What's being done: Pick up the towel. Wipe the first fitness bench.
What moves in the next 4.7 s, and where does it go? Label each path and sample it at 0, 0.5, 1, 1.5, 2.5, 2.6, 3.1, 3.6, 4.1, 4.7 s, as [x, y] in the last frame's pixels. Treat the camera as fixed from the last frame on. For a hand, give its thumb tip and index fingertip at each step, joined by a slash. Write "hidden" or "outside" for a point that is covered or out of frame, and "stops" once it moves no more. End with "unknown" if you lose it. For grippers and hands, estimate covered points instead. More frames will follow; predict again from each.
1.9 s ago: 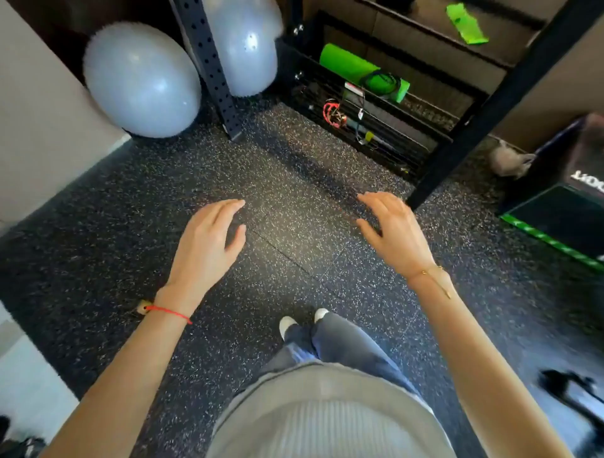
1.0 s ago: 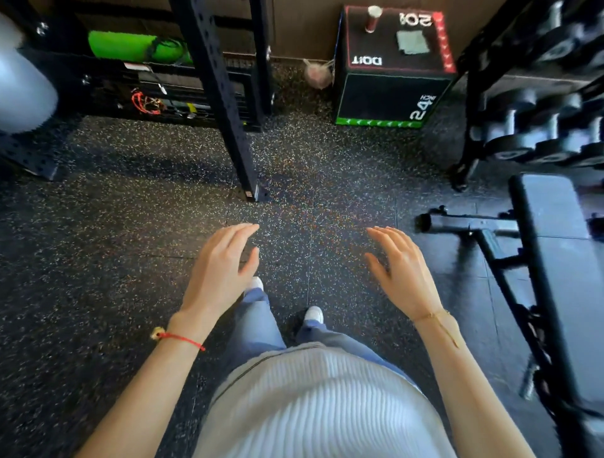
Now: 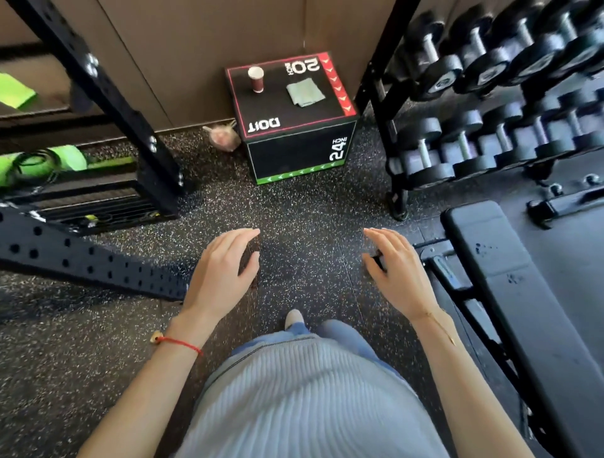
light green towel: [305, 92] [305, 92] [305, 92] [305, 92] [304, 90] [305, 91] [318, 71] [353, 28] [378, 55] [494, 163]
left hand: [253, 254]/[254, 232] [291, 136]/[291, 124] [316, 53]/[314, 45] [292, 17]/[292, 11] [285, 104]/[283, 99] [285, 105]/[284, 100] [292, 75]/[291, 75] [313, 18]/[313, 25] [331, 29]/[338, 26] [448, 108]/[457, 108]
right hand: [366, 254]/[367, 231] [380, 135]/[379, 121] [381, 59]/[377, 52] [341, 32]/[338, 28] [299, 96]/[301, 90] [301, 95]/[302, 90] [322, 74]/[320, 67] [357, 32]/[358, 26] [379, 61]/[388, 53] [492, 169]/[510, 163]

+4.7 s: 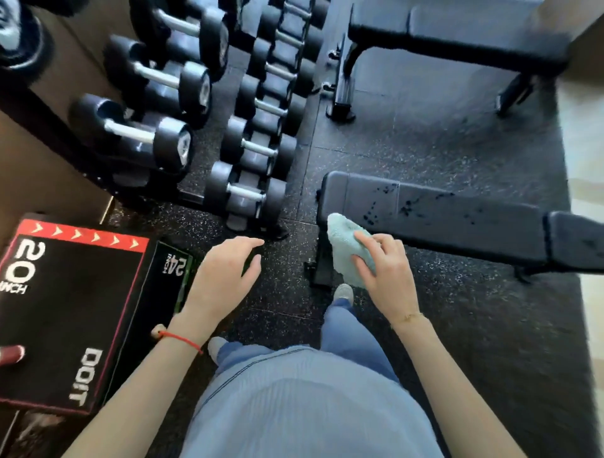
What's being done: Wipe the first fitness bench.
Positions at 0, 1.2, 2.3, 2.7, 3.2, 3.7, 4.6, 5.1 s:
light green towel: [350, 248] [423, 187] [366, 203] [361, 194] [361, 194] [349, 203] [336, 191] [368, 189]
left hand: [256, 257]/[259, 242] [374, 175]/[376, 169] [338, 213]/[336, 198] [337, 213]/[334, 198] [336, 213]/[332, 198] [330, 215]/[326, 201] [326, 220]/[321, 205] [336, 208]/[334, 194]
right hand: [357, 257]/[360, 236] [432, 187]/[434, 174] [363, 210]/[362, 198] [352, 201]/[352, 187] [351, 201]/[351, 187] [342, 210]/[340, 195] [329, 198]/[326, 185] [359, 195]/[360, 182]

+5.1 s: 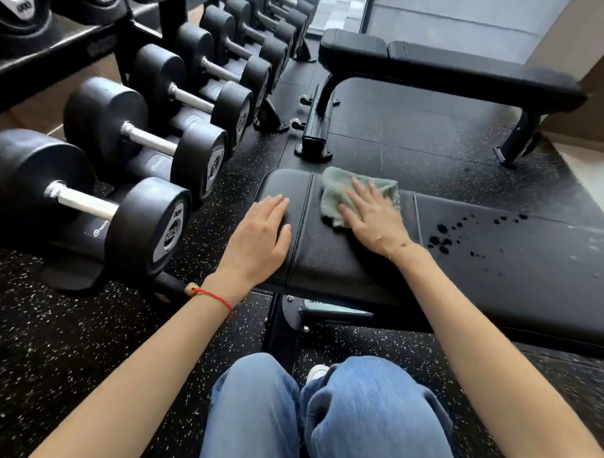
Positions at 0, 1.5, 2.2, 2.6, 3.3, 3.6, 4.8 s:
light green towel: [359, 197] [299, 189] [377, 270] [349, 270] [349, 247] [385, 204] [307, 256]
left hand: [288, 227]/[283, 200] [253, 248]/[247, 221] [296, 231]/[296, 205] [284, 237]/[286, 210] [295, 234]/[291, 210] [296, 234]/[292, 212] [250, 254]/[246, 224]
right hand: [340, 205]/[341, 181] [281, 197]/[281, 173] [369, 292]/[362, 252] [329, 296]/[329, 250] [332, 261]/[328, 228] [366, 211]/[369, 186] [290, 298]/[279, 244]

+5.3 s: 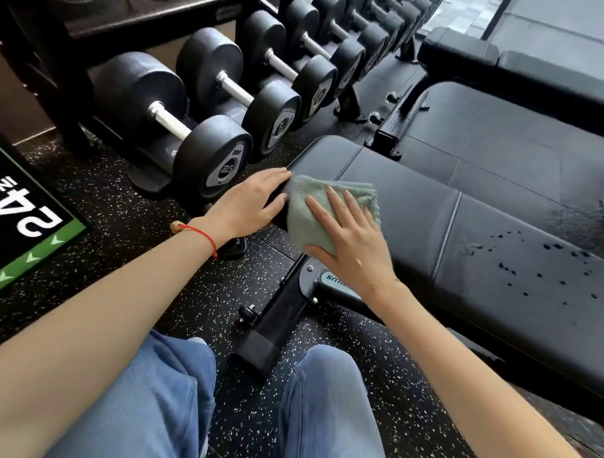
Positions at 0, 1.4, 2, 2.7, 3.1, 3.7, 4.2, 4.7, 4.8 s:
light green towel: [331, 214] [364, 171] [329, 159] [431, 203] [419, 273] [443, 254] [490, 244] [474, 220] [454, 221]
left hand: [284, 194]/[288, 169] [302, 203]/[310, 181] [303, 206]/[307, 186] [334, 206]/[338, 185] [335, 209]/[338, 187] [338, 209]/[340, 188] [349, 214]/[350, 190] stops
right hand: [308, 246]/[316, 199] [340, 175]/[347, 151] [312, 168]/[312, 146] [409, 211]/[414, 183] [395, 301]/[403, 247] [416, 245]/[421, 214] [458, 232]/[471, 206] [449, 209]/[459, 189] [426, 214]/[428, 192]

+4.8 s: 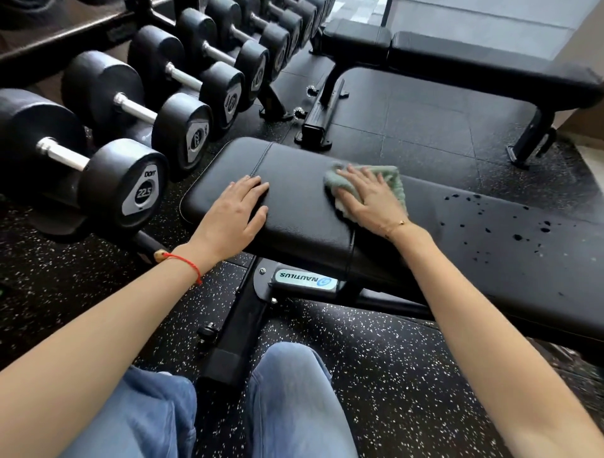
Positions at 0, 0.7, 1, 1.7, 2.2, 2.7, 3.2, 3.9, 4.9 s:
light green towel: [364, 192] [371, 254] [334, 241] [420, 243] [420, 229] [434, 257] [443, 266] [504, 255] [493, 287]
left hand: [264, 208]/[263, 185] [264, 207]/[262, 187] [263, 207]/[263, 184] [283, 204]/[282, 181] [310, 212]/[307, 188] [311, 213]/[309, 187] [342, 217]/[339, 191] [342, 220]/[340, 193] [352, 216]/[339, 191]
right hand: [337, 191]/[337, 170] [351, 276]/[347, 229] [310, 270]/[309, 224] [394, 245]/[401, 215] [399, 229]/[399, 197] [411, 264]/[406, 226] [415, 265]/[422, 231] [481, 256]/[474, 220] [464, 316]/[462, 263]

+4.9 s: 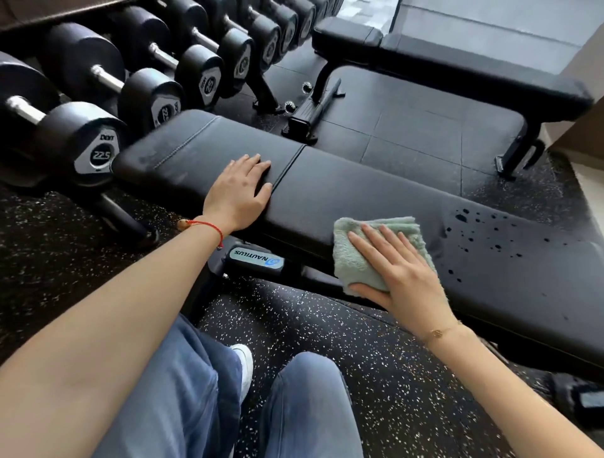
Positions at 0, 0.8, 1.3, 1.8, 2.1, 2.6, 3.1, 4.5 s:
light green towel: [379, 255] [328, 235] [317, 227] [367, 208] [448, 226] [438, 240] [426, 274] [462, 283]
left hand: [267, 183]/[266, 161] [266, 184]/[266, 161] [268, 184]/[266, 162] [308, 192]/[310, 171] [318, 205]/[318, 180] stops
right hand: [349, 281]/[356, 231] [299, 260]/[308, 210] [288, 255]/[295, 207] [340, 213]/[346, 183] [422, 223]/[431, 198] [413, 243]/[419, 210] [388, 294]/[389, 246] [417, 307]/[436, 254]

